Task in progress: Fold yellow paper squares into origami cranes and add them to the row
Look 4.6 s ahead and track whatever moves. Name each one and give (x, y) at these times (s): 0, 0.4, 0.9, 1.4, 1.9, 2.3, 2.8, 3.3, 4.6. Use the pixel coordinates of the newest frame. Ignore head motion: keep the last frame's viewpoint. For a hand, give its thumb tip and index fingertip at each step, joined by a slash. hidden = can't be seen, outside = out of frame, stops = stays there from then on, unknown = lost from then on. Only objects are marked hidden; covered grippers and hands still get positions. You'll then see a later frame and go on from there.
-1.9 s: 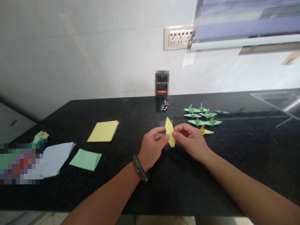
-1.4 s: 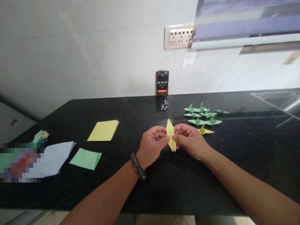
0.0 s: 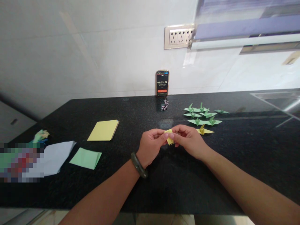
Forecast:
left hand: (171, 133)/(171, 134) (171, 135)/(169, 136) (171, 134)/(169, 134) (170, 135)/(170, 132) (170, 134)/(170, 135) (169, 134)/(169, 138) (169, 132)/(169, 137) (175, 139)/(173, 144) (167, 131)/(169, 140)
right hand: (169, 136)/(170, 136) (172, 134)/(171, 138) (170, 135)/(172, 135) (173, 135)/(175, 138) (171, 133)/(171, 132) (171, 134)/(172, 138) (170, 134)/(171, 139) (170, 134)/(172, 137) (173, 131)/(173, 135)

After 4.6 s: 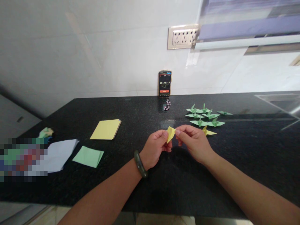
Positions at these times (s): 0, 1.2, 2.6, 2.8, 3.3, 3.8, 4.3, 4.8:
yellow origami crane: (171, 134) (172, 133) (171, 144) (172, 143) (169, 140) (170, 141) (177, 138) (174, 134)
left hand: (169, 131)/(171, 141) (174, 139)/(174, 133) (172, 136)/(172, 141) (173, 135)/(172, 140) (169, 132)/(169, 136) (170, 133)/(169, 138) (176, 140)/(173, 140) (179, 142)/(174, 141)
right hand: (175, 131)/(175, 135) (176, 135)/(176, 139) (173, 137)/(175, 142) (172, 138)/(176, 145) (173, 137)/(173, 135) (173, 139)/(172, 136) (179, 128)/(178, 125) (175, 133)/(173, 125)

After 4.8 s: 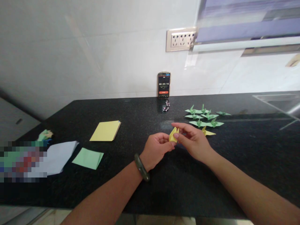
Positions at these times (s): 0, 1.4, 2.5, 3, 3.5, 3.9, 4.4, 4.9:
left hand: (179, 143)/(174, 142) (175, 137)/(171, 139) (176, 141)/(173, 144) (170, 140)/(173, 144) (174, 136)/(173, 142) (170, 136)/(170, 143) (172, 136)/(174, 132) (173, 136)/(174, 137)
right hand: (174, 134)/(172, 126) (177, 141)/(175, 142) (174, 139)/(170, 138) (178, 141)/(170, 142) (174, 135)/(174, 138) (172, 137)/(175, 142) (176, 134)/(177, 136) (172, 136)/(173, 133)

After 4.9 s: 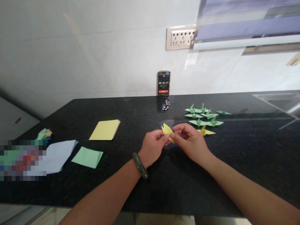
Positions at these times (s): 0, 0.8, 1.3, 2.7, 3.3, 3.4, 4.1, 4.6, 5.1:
yellow origami crane: (168, 133) (171, 136) (169, 135) (170, 134) (167, 139) (167, 139) (168, 141) stops
left hand: (172, 135)/(173, 136) (175, 140)/(172, 142) (175, 139)/(173, 141) (170, 135)/(170, 140) (169, 133)/(172, 138) (170, 133)/(172, 138) (174, 135)/(174, 144) (175, 136)/(173, 146) (174, 136)/(174, 144)
right hand: (172, 135)/(173, 132) (171, 137)/(172, 137) (176, 139)/(168, 142) (170, 137)/(175, 142) (172, 135)/(173, 136) (172, 134)/(173, 131) (173, 136)/(173, 137) (174, 139)/(175, 138) (176, 139)/(175, 140)

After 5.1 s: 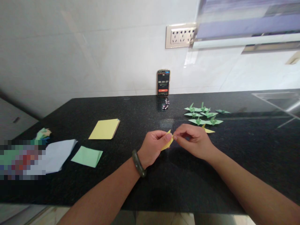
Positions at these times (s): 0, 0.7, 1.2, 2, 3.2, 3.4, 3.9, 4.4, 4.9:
yellow origami crane: (168, 141) (168, 139) (168, 141) (166, 140) (165, 139) (165, 139) (166, 139) (171, 132) (173, 132)
left hand: (174, 135)/(174, 142) (174, 133)/(172, 142) (173, 135)/(173, 141) (172, 136)/(171, 140) (170, 133)/(169, 138) (170, 133)/(168, 139) (169, 130)/(172, 129) (171, 132)/(170, 134) (172, 133)/(170, 137)
right hand: (175, 138)/(175, 139) (175, 137)/(172, 137) (176, 136)/(175, 140) (176, 140)/(174, 142) (178, 137)/(176, 140) (173, 139)/(174, 143) (176, 130)/(173, 137) (176, 130)/(178, 138) (173, 133)/(178, 138)

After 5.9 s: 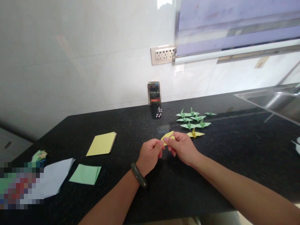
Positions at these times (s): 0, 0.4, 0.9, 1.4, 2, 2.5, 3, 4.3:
yellow origami crane: (168, 137) (169, 135) (167, 137) (166, 143) (163, 142) (162, 139) (163, 139) (164, 137)
left hand: (162, 140)/(163, 149) (163, 141)/(159, 138) (166, 142)/(163, 142) (166, 142)/(164, 150) (163, 141)/(163, 147) (159, 143)/(163, 147) (158, 143)/(162, 149) (157, 142)/(160, 147)
right hand: (163, 138)/(169, 144) (167, 135)/(173, 142) (165, 139)/(170, 144) (166, 137)/(166, 142) (165, 142)/(171, 148) (167, 138)/(170, 146) (168, 136)/(176, 146) (170, 134)/(177, 145)

